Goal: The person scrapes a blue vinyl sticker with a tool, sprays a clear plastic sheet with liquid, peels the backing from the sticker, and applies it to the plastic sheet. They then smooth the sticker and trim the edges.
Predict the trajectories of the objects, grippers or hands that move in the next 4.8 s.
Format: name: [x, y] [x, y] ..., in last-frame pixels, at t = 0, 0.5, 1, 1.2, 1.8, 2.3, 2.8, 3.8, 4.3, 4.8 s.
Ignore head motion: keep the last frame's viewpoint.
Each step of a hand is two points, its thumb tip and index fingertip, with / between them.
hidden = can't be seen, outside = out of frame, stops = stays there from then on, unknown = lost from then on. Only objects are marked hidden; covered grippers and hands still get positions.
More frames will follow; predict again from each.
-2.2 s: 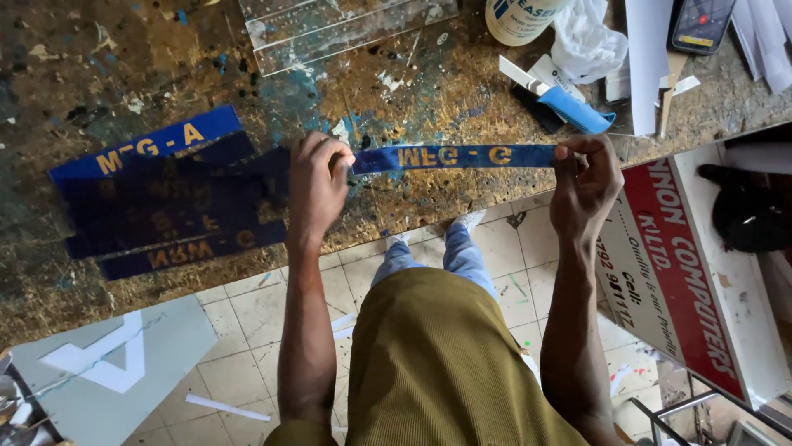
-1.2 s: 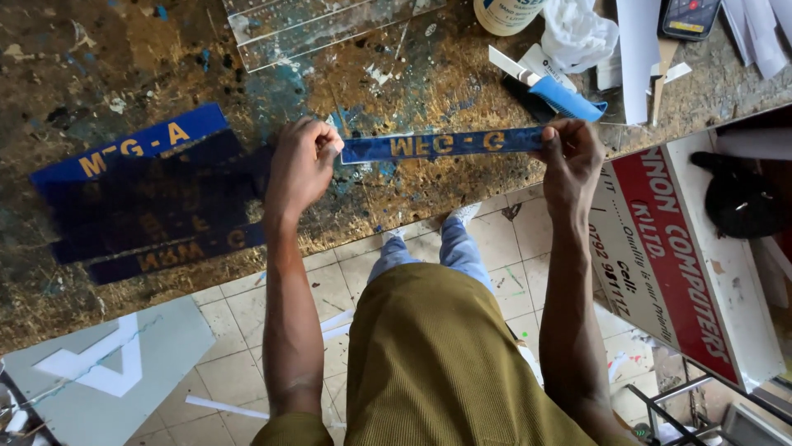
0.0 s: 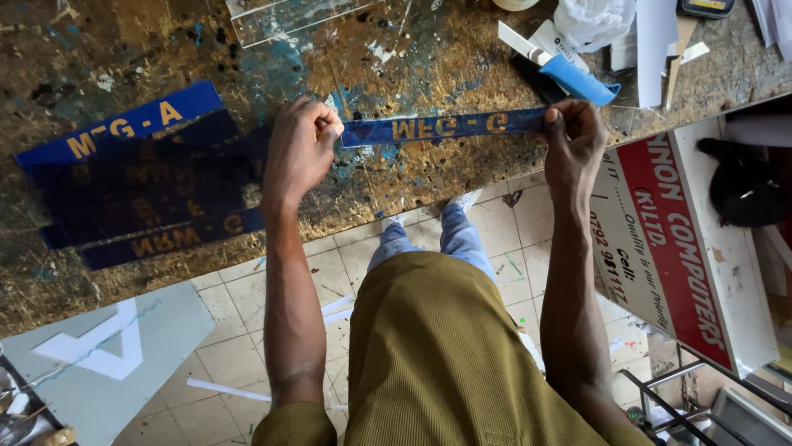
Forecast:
left hand: [341, 128]/[335, 133] [342, 128]/[335, 132] [340, 128]/[334, 131] [340, 129]/[333, 131] [336, 135]/[327, 131] [342, 142]/[332, 126] [335, 132]/[332, 128] [333, 137]/[326, 132] [345, 144]/[344, 132] [347, 145]/[343, 122]

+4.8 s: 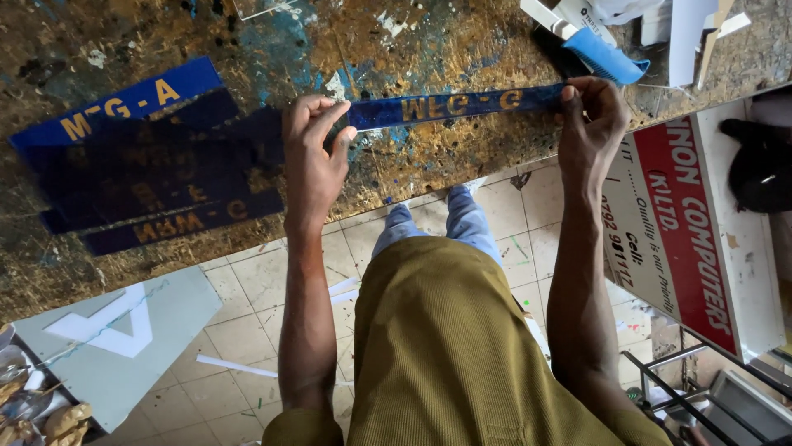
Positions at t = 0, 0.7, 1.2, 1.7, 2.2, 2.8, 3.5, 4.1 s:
left hand: [352, 128]/[348, 104] [357, 140]/[347, 107] [348, 126]/[349, 108] [343, 125]/[347, 120] [343, 126]/[348, 123] [343, 126]/[348, 125] [345, 126]/[348, 125] [350, 124]/[350, 109]

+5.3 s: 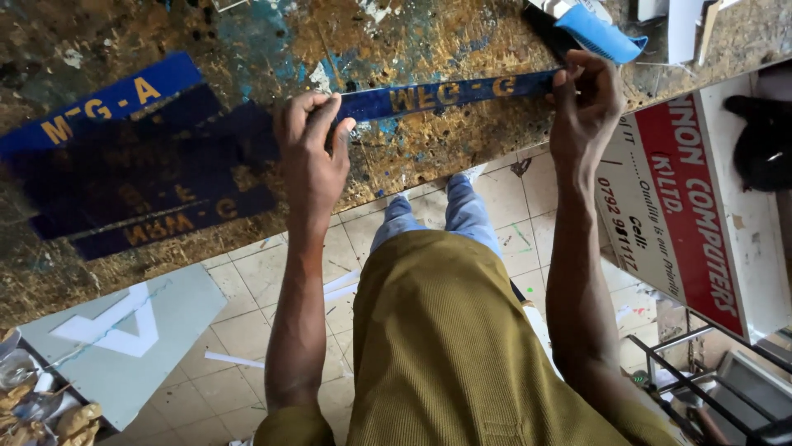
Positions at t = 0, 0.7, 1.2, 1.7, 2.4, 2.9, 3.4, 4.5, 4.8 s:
left hand: [350, 117]/[337, 94] [436, 157]/[403, 107] [379, 108]/[370, 84] [378, 97]/[380, 96] [379, 88]/[379, 87] [395, 110]/[397, 91] [465, 150]/[432, 97] [508, 155]/[500, 96] [506, 152]/[511, 96]
right hand: [562, 72]/[569, 61] [562, 73]/[560, 76] [561, 67]/[561, 72] [563, 63]/[568, 73] [563, 61]/[567, 72] [563, 62]/[568, 62] [564, 63]/[564, 67] [565, 69]/[576, 54] [559, 83]/[577, 63]

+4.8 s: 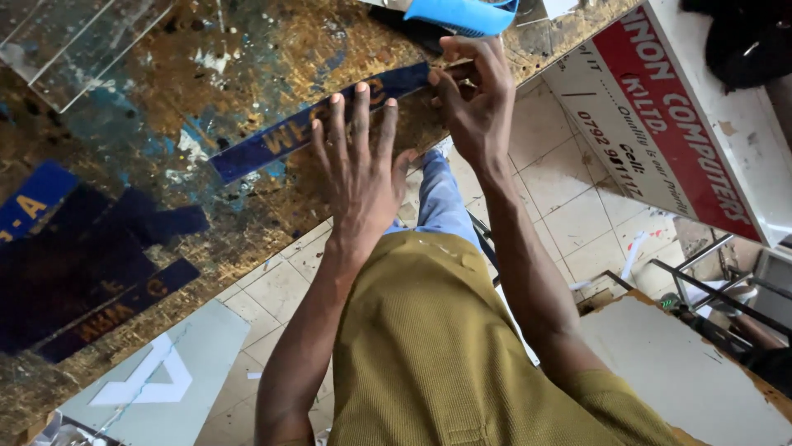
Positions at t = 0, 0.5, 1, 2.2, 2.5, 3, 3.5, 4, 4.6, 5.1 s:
left hand: [415, 150]/[391, 98] [382, 162]/[351, 110] [411, 159]/[391, 107] [409, 99]/[411, 60] [416, 89]/[417, 60] [413, 102]/[428, 89] [407, 112]/[423, 92] [405, 113]/[416, 97] [393, 112]/[403, 95] [407, 86]/[401, 55]
right hand: [432, 72]/[441, 47] [434, 72]/[438, 55] [433, 72]/[443, 54] [440, 80]/[437, 57] [441, 88]/[437, 64] [446, 112]/[439, 90] [446, 111]/[437, 89] [445, 117]/[426, 100] [448, 102]/[449, 83] [433, 79]/[438, 79]

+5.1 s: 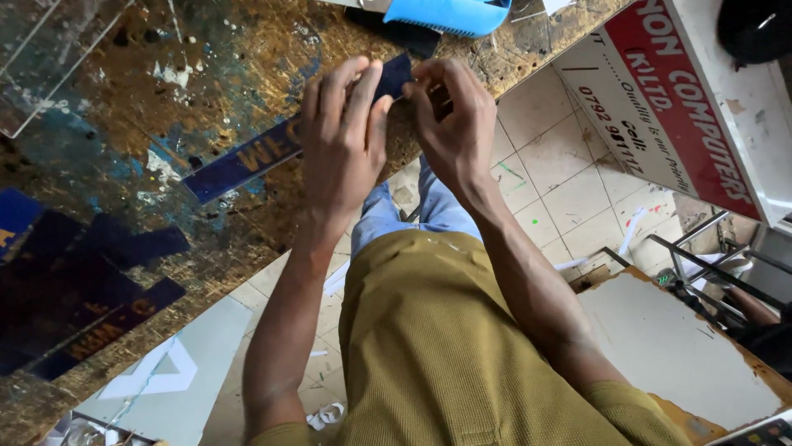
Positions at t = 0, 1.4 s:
left hand: [386, 93]/[376, 61] [400, 56]/[397, 59]
right hand: [414, 84]/[420, 85] [424, 84]/[429, 70]

